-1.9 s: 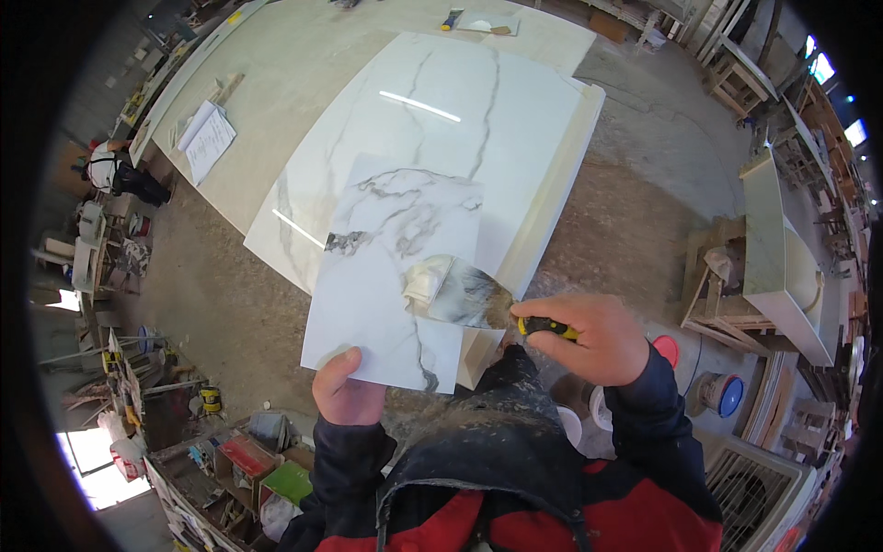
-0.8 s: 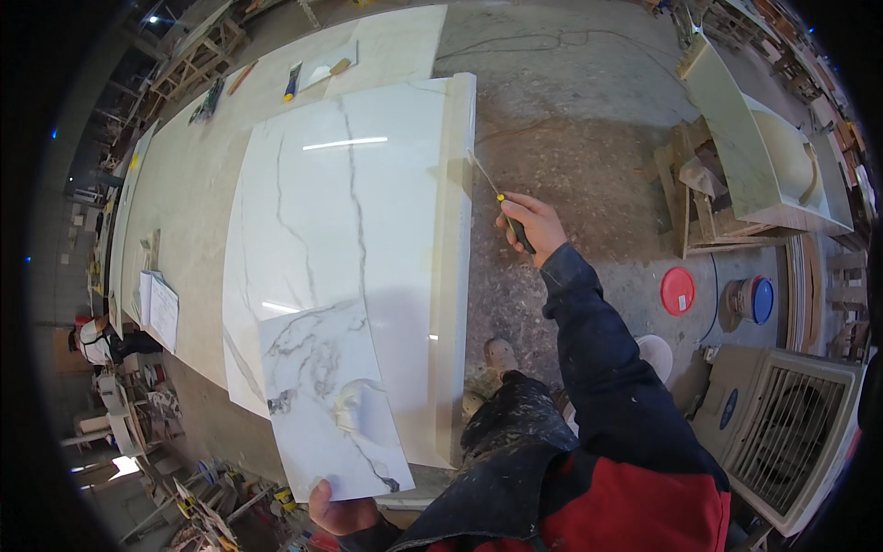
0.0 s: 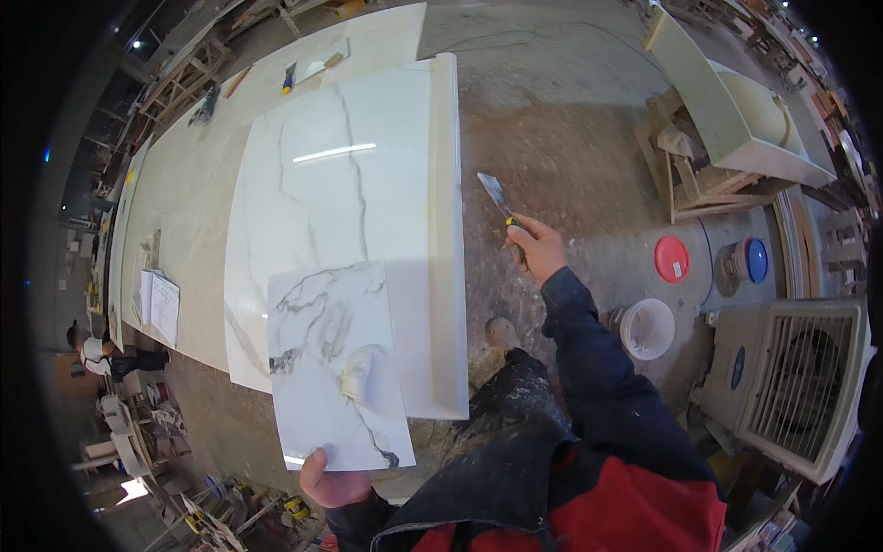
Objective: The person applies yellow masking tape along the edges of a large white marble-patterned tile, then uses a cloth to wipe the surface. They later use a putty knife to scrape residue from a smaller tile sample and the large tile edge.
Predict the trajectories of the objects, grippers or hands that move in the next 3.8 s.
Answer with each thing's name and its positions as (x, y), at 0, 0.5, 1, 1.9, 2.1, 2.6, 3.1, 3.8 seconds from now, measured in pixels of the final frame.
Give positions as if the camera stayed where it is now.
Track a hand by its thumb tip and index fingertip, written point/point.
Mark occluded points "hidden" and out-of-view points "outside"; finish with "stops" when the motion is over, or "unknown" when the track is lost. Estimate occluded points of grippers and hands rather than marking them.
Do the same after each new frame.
small white marble-patterned tile: (337, 367) (333, 398) (341, 393) (333, 407) (327, 409) (314, 417) stops
putty knife with yellow and black handle: (506, 215) (494, 235) (478, 272) (435, 455) (461, 452) (503, 321) (492, 288) (511, 331)
left hand: (318, 455)/(312, 409) (314, 477)/(306, 435) (318, 474)/(314, 430) (333, 480)/(315, 432) (332, 480)/(317, 435) (305, 496)/(290, 452) stops
right hand: (514, 229)/(513, 218) (502, 245)/(494, 234) (478, 288)/(483, 269) (466, 475)/(452, 450) (495, 465)/(478, 441) (517, 332)/(505, 321) (499, 300)/(498, 286) (518, 346)/(514, 331)

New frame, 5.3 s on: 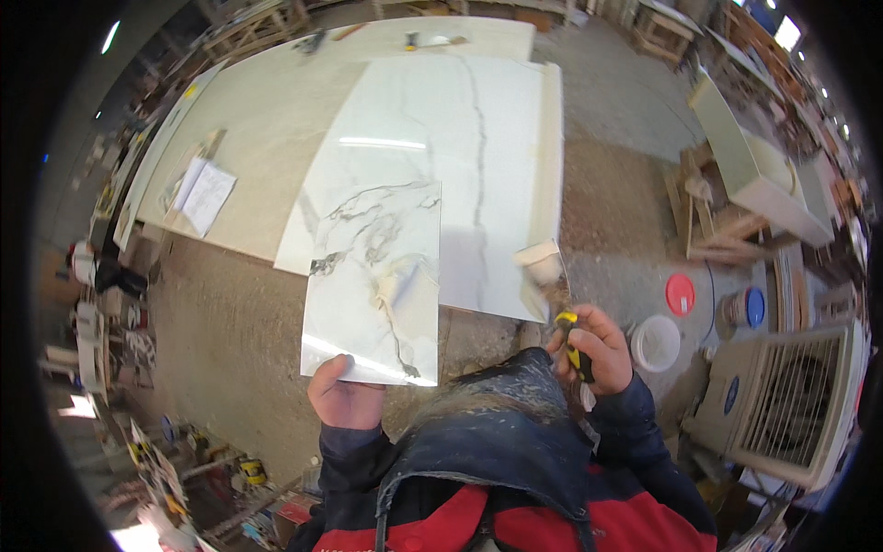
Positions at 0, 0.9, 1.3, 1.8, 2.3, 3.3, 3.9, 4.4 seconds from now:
small white marble-patterned tile: (375, 283) (172, 380) (156, 387) (136, 371) (111, 355) (93, 298) (90, 263) (106, 227)
putty knife with yellow and black handle: (561, 309) (240, 351) (177, 338) (138, 348) (117, 329) (94, 281) (98, 238) (111, 213)
left hand: (337, 362)/(338, 312) (209, 424)/(194, 415) (161, 426)/(166, 420) (136, 397)/(142, 391) (111, 378)/(114, 371) (89, 315)/(92, 311) (86, 277)/(89, 273) (101, 238)/(106, 233)
right hand: (572, 331)/(559, 310) (244, 342)/(246, 344) (175, 323)/(179, 333) (138, 340)/(138, 344) (120, 323)/(116, 326) (94, 277)/(93, 278) (99, 239)/(99, 236) (108, 216)/(112, 214)

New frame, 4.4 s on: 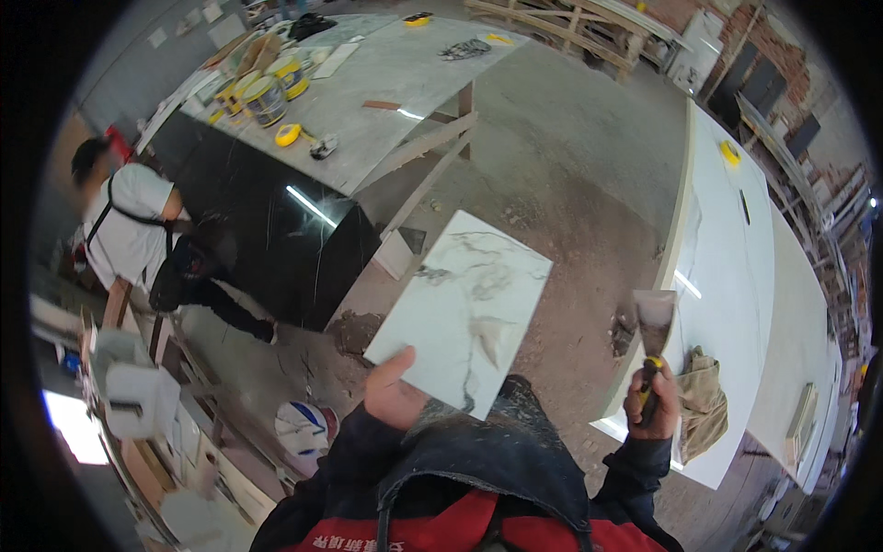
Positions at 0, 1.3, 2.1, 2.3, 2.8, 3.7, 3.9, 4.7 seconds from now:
small white marble-patterned tile: (465, 312) (625, 191) (621, 400) (564, 466) outside outside outside (659, 371)
putty knife with yellow and black handle: (653, 353) (559, 260) (336, 392) (327, 418) (266, 426) (261, 462) (260, 449) (446, 503)
left hand: (409, 353)/(430, 324) (603, 134)/(614, 162) (681, 306)/(639, 315) (625, 396)/(606, 415) outside outside outside (672, 293)/(673, 326)
right hand: (663, 376)/(651, 356) (535, 255)/(556, 266) (318, 360)/(344, 396) (306, 378)/(329, 414) (262, 409)/(269, 429) (254, 454)/(267, 464) (263, 428)/(262, 460) (424, 488)/(443, 506)

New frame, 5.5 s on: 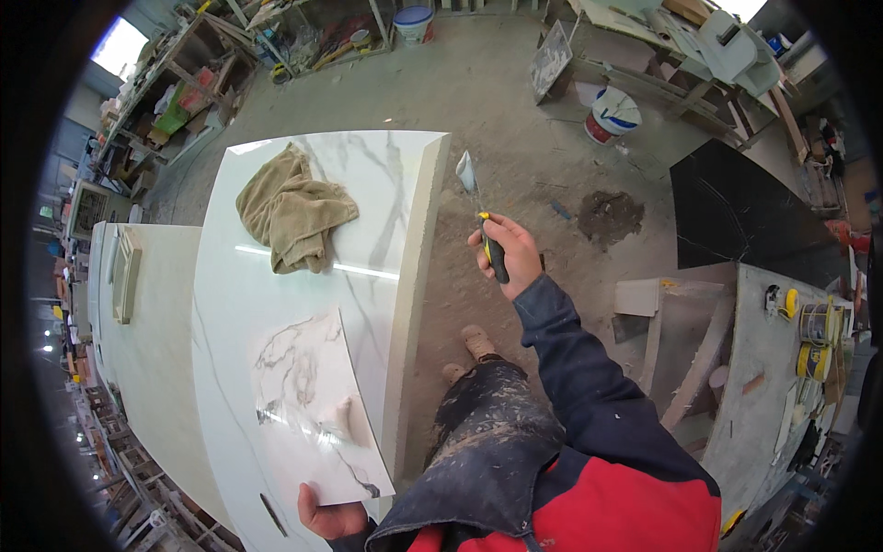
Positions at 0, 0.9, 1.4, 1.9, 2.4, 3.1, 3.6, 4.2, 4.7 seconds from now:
small white marble-patterned tile: (317, 407) (307, 402) (303, 440) (300, 512) (292, 479) (294, 461) (295, 480) (300, 522) (303, 525)
putty knife with yellow and black handle: (481, 211) (456, 241) (435, 312) (381, 543) (467, 334) (449, 280) (450, 326) (440, 388) (413, 383)
left hand: (300, 487)/(299, 451) (291, 481)/(291, 446) (297, 514)/(286, 479) outside/(299, 535) (291, 542)/(286, 511) (287, 527)/(286, 494) (289, 545)/(284, 512) outside/(291, 547) outside/(294, 551)
right hand: (490, 224)/(479, 219) (459, 255)/(461, 240) (454, 336)/(444, 307) outside/(390, 540) (478, 350)/(466, 335) (454, 292)/(451, 279) (454, 342)/(459, 320) (446, 404)/(440, 387) (412, 400)/(416, 377)

